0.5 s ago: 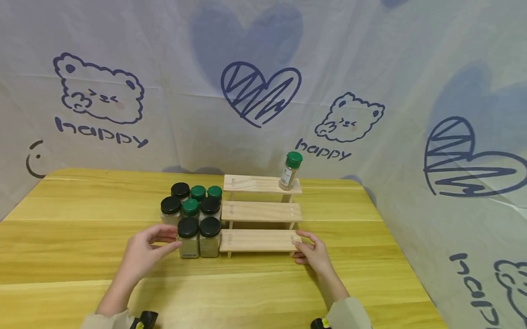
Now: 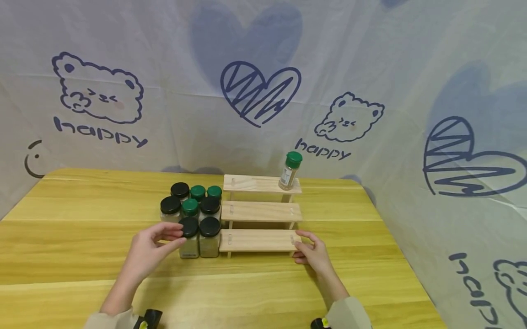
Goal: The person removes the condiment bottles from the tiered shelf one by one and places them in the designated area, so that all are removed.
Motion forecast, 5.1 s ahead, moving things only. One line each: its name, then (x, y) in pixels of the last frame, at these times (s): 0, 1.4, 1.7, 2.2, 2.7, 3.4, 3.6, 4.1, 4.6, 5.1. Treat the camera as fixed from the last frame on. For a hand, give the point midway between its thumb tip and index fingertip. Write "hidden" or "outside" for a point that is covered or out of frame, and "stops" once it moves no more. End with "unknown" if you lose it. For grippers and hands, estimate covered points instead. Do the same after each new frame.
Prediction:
left hand: (187, 228) (226, 212) (234, 209) (242, 205) (248, 202) (257, 198) (262, 194) (270, 186) (277, 178) (284, 166)

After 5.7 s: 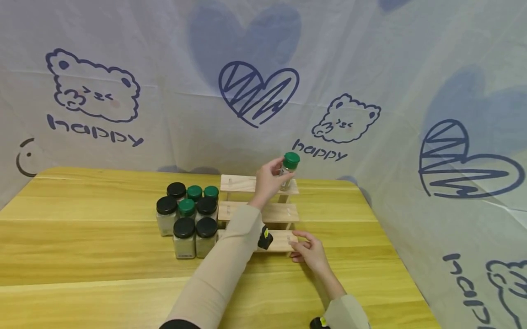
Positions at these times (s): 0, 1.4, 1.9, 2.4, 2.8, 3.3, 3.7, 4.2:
green-capped spice bottle: (287, 171) (264, 184) (244, 188) (223, 198) (205, 207) (182, 219) (161, 225) (154, 227)
left hand: (287, 165) (265, 179) (246, 185) (226, 194) (207, 203) (184, 215) (165, 220) (158, 221)

